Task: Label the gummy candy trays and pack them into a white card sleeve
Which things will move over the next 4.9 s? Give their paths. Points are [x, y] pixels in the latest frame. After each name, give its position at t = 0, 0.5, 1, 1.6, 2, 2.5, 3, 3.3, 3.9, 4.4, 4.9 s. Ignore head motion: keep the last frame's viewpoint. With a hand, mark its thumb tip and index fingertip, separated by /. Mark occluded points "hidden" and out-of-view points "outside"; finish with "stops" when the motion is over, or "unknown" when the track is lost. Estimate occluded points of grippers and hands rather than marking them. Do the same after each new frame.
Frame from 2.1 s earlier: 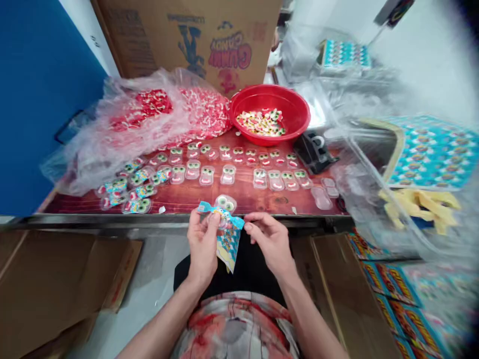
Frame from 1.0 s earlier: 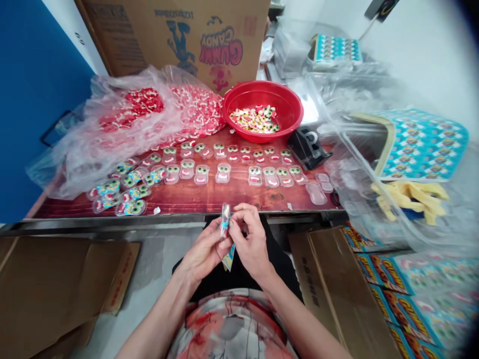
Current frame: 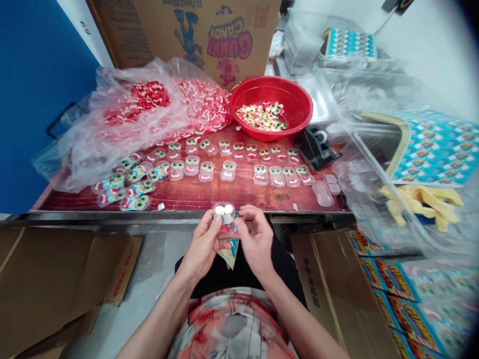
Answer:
clear gummy face tray: [225, 218] [221, 216] [222, 216] [213, 211] [218, 217] [130, 169] [132, 165] stops
blue and yellow sticker sheet: [229, 251] [229, 251] [229, 251] [229, 251] [229, 251] [225, 238] [228, 241] [233, 242] stops
blue printed label strip: [224, 220] [228, 218] [222, 219] [216, 215] [216, 221] [129, 169] [130, 165] stops
left hand: [227, 217]/[225, 213] [224, 213]/[221, 215] [223, 218]/[222, 215] [211, 211]/[210, 218] [217, 219]/[220, 220] [155, 179]/[150, 179] [220, 236]/[222, 237] [229, 237]/[232, 239] [232, 236]/[232, 241] [231, 236]/[231, 241] [214, 238]/[213, 245]
right hand: [239, 218]/[239, 215] [240, 214]/[237, 222] [229, 220]/[225, 227] [215, 228]/[208, 218] [217, 217]/[219, 224] [233, 235]/[231, 228] [225, 234]/[218, 234] [232, 233]/[227, 240] [234, 232]/[228, 238] [232, 233]/[228, 239] [283, 223]/[283, 225]

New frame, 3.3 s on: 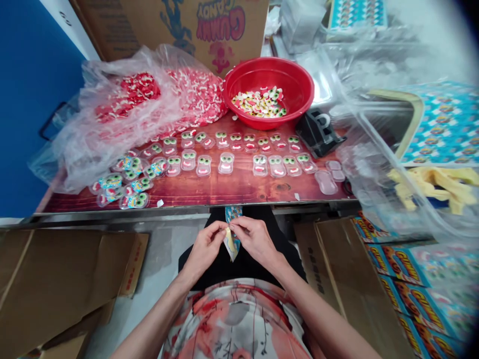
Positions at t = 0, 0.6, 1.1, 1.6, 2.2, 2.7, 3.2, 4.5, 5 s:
clear gummy face tray: [226, 164] [226, 164] [226, 164] [226, 164] [229, 164] [241, 186] [239, 199] [233, 197] [225, 196]
blue printed label strip: hidden hidden hidden [269, 220] [264, 197] [250, 187] [234, 199] [229, 199] [226, 198]
left hand: [229, 230]/[232, 232] [232, 229]/[232, 234] [231, 229]/[231, 234] [214, 233]/[213, 239] [229, 167]/[225, 164] [249, 189]/[245, 187] [246, 206]/[244, 203] [235, 199]/[236, 206] [230, 194]/[231, 208]
right hand: [232, 226]/[227, 233] [233, 225]/[228, 232] [232, 226]/[228, 232] [284, 214]/[283, 216] [281, 197]/[283, 199] [268, 191]/[273, 187] [249, 206]/[249, 201] [242, 201]/[246, 195] [247, 201]/[249, 204]

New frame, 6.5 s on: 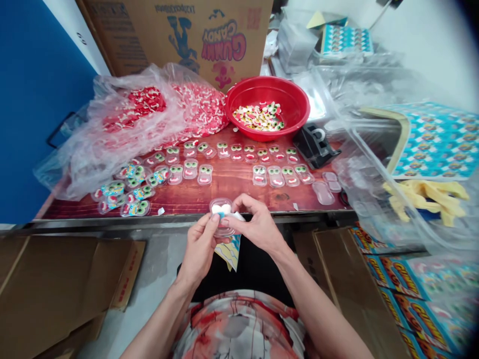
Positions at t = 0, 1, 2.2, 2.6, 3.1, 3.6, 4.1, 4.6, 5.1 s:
blue and yellow sticker sheet: [230, 251] hidden [227, 239] [231, 245] [238, 249] [237, 249] [238, 250] [235, 246] [231, 250]
blue printed label strip: hidden hidden hidden hidden hidden hidden hidden [245, 234] [260, 224]
left hand: [223, 215]/[226, 217] [209, 211]/[218, 222] [217, 229]/[214, 230] [228, 234]/[228, 232] [236, 238]/[238, 238] [236, 239]/[239, 238] [240, 237]/[239, 241] [230, 239]/[228, 243] [202, 180]/[196, 180]
right hand: [221, 220]/[234, 215] [216, 222]/[212, 226] [227, 236]/[223, 226] [229, 232]/[223, 230] [239, 235]/[232, 238] [238, 234]/[233, 239] [239, 236]/[235, 242] [251, 230]/[251, 235] [282, 217]/[282, 226]

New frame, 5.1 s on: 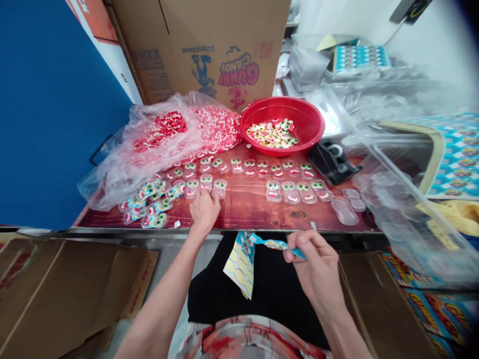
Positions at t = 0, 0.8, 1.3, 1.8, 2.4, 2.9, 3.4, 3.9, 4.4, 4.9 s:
clear gummy face tray: [219, 189] [253, 225] [252, 228] [250, 230] [245, 231] [236, 239] [230, 234] [227, 236] [203, 231] [157, 221]
blue printed label strip: [275, 244] [254, 224] [249, 229] [248, 231] [243, 233] [235, 254] [238, 232] [230, 237] [209, 232] [197, 231]
left hand: [217, 195]/[211, 194] [257, 231]/[256, 225] [253, 236]/[252, 225] [252, 224]/[250, 229] [246, 223]/[241, 236] [249, 244]/[245, 236] [233, 230]/[240, 227] [233, 230]/[237, 226] [219, 226]/[222, 224] [164, 190]/[155, 185]
right hand: [299, 239]/[299, 249] [263, 231]/[261, 214] [261, 234]/[258, 219] [258, 233]/[261, 214] [256, 232]/[259, 234] [238, 242]/[250, 225] [233, 237]/[241, 213] [241, 231]/[238, 235] [225, 243]/[218, 242] [249, 259]/[245, 246]

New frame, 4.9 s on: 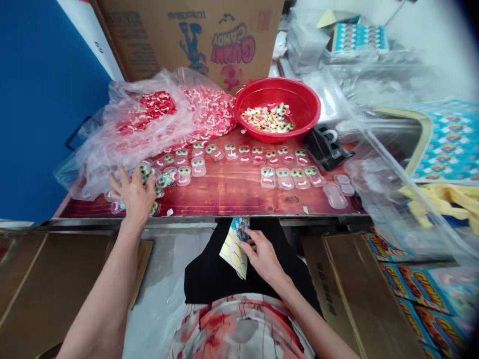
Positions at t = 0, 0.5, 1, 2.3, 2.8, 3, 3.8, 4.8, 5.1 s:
clear gummy face tray: [147, 207] [172, 208] stops
clear gummy face tray: [198, 167] [198, 167] [198, 167] [198, 167] [198, 167] [198, 167] [198, 167] [243, 205] [242, 208]
blue and yellow sticker sheet: [236, 247] [235, 250] [241, 257] [239, 260] stops
blue printed label strip: [191, 211] [173, 209] stops
blue printed label strip: hidden hidden hidden hidden hidden hidden [276, 209] [241, 205] [239, 207]
left hand: [153, 176]/[143, 171] [238, 233]/[237, 232] [243, 239]/[247, 238] [241, 241]/[242, 241] [241, 242]/[242, 241] [241, 242]/[243, 240] [195, 189]/[196, 192] [249, 208]/[246, 205] [245, 215]/[244, 207]
right hand: [243, 243]/[240, 231] [237, 233]/[231, 225] [246, 234]/[241, 240] [244, 237]/[241, 246] [242, 236]/[238, 240] [241, 235]/[238, 241] [295, 219]/[292, 215] [255, 211]/[255, 203] [254, 215]/[252, 208]

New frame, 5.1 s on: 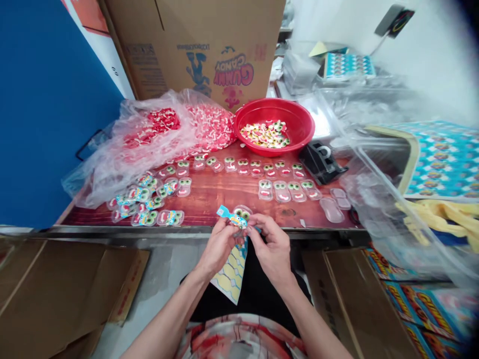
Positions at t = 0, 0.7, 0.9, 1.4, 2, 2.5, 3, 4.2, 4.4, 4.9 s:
clear gummy face tray: [240, 220] [239, 224] [232, 215] [240, 224] [237, 235] [230, 225] [230, 224] [178, 208] [177, 201] [178, 210]
clear gummy face tray: [184, 186] [184, 186] [184, 186] [184, 186] [184, 186] [184, 186] [184, 186] [184, 186] [184, 186] [169, 189]
clear gummy face tray: [183, 169] [183, 169] [183, 169] [183, 169] [183, 169] [183, 169] [183, 169] [183, 171] [186, 171] [219, 193]
clear gummy face tray: [167, 172] [167, 172] [167, 172] [167, 172] [167, 172] [167, 172] [167, 172] [167, 172] [168, 172] [207, 172]
blue printed label strip: [236, 219] [236, 226] [231, 219] [237, 225] [234, 245] [236, 226] [230, 228] hidden hidden hidden
right hand: [251, 228]/[249, 221] [248, 228]/[252, 221] [258, 227]/[258, 225] [250, 228]/[251, 232] [236, 240]/[237, 229] [236, 229]/[238, 222] [240, 229]/[234, 234] [178, 178]/[162, 174] [179, 179]/[167, 176] [214, 177]/[205, 176]

